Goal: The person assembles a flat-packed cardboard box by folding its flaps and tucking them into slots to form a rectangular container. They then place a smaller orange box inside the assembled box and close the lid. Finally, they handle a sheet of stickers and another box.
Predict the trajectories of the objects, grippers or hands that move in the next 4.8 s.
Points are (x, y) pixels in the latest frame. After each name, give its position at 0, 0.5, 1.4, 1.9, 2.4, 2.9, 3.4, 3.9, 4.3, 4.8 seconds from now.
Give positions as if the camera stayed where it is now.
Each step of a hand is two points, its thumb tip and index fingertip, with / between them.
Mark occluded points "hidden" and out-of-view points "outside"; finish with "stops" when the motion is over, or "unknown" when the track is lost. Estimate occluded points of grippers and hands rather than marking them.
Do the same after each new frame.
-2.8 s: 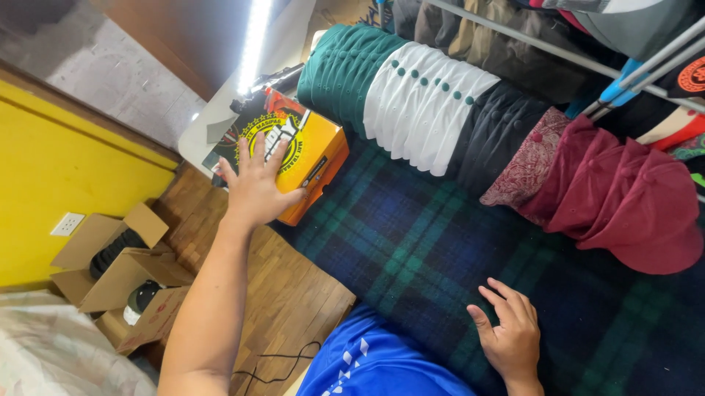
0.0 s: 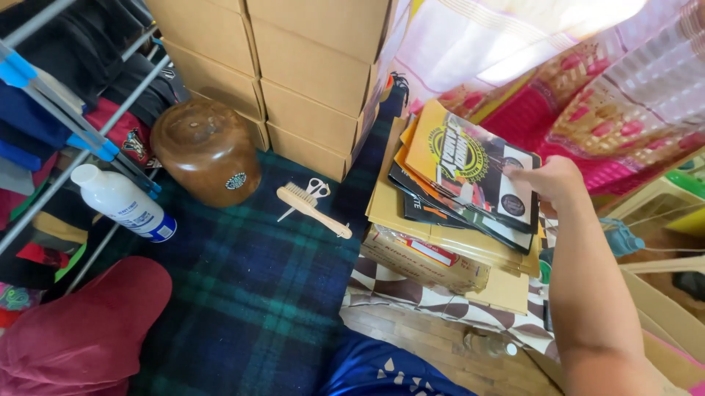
stack of flat printed yellow-black boxes: (468, 167) (478, 167) outside outside outside outside outside outside outside outside
strip of round holographic stickers: (515, 165) (541, 156) (206, 353) (190, 379) (190, 379) (190, 379) (190, 379) (190, 379) (182, 339) (239, 291)
strip of round holographic stickers: (512, 205) (516, 207) outside outside stops
right hand: (506, 170)/(535, 178) (533, 158)/(541, 161) (215, 351)/(206, 332) (243, 315)/(255, 285) (224, 325)/(218, 326) (222, 353)/(209, 335) outside (220, 368)/(216, 330) (222, 312)/(225, 302) (276, 278)/(277, 273)

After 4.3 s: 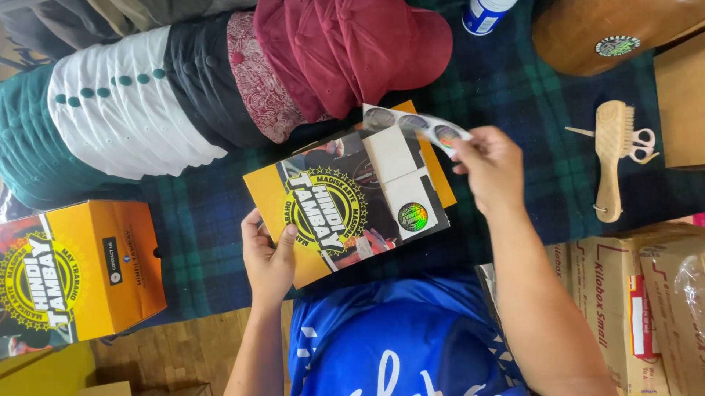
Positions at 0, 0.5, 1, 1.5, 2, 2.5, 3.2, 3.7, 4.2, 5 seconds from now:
stack of flat printed yellow-black boxes: (347, 201) (371, 192) (371, 192) (371, 192) (371, 192) (376, 195) (380, 199) (350, 193) (355, 194) (351, 201)
flat black and orange box: hidden hidden hidden hidden hidden hidden hidden (471, 293) (476, 296) (500, 250)
strip of round holographic stickers: (415, 124) (480, 141) (482, 140) (500, 150) (477, 156) (556, 2) (547, 49) stops
strip of round holographic stickers: (412, 217) (412, 217) (469, 232) (536, 214) (520, 172) (571, 40) (524, 45) stops
left hand: (297, 227)/(271, 204) (363, 219)/(334, 187) (460, 242)/(466, 212) (532, 240)/(563, 225) (519, 230)/(522, 189) (334, 214)/(310, 187) (347, 223)/(318, 193) (378, 281)/(385, 234) (366, 270)/(377, 234) (408, 265)/(410, 243)
right hand: (455, 141)/(464, 137) (513, 169)/(517, 166) (514, 168)/(517, 168) (535, 174)/(538, 178) (520, 190)/(537, 164) (563, 68)/(577, 75) (455, 188)/(473, 153) (520, 241)/(520, 223) (496, 307)/(499, 270) (549, 279)/(543, 263)

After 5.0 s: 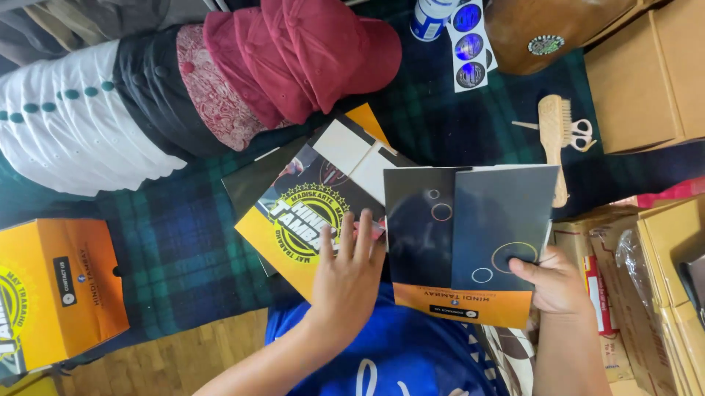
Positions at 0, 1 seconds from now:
stack of flat printed yellow-black boxes: (316, 201) (288, 196)
flat black and orange box: (467, 242) (398, 219)
left hand: (375, 260)/(376, 238) (362, 240)/(356, 221)
right hand: (513, 265)/(507, 251) (434, 216)/(422, 202)

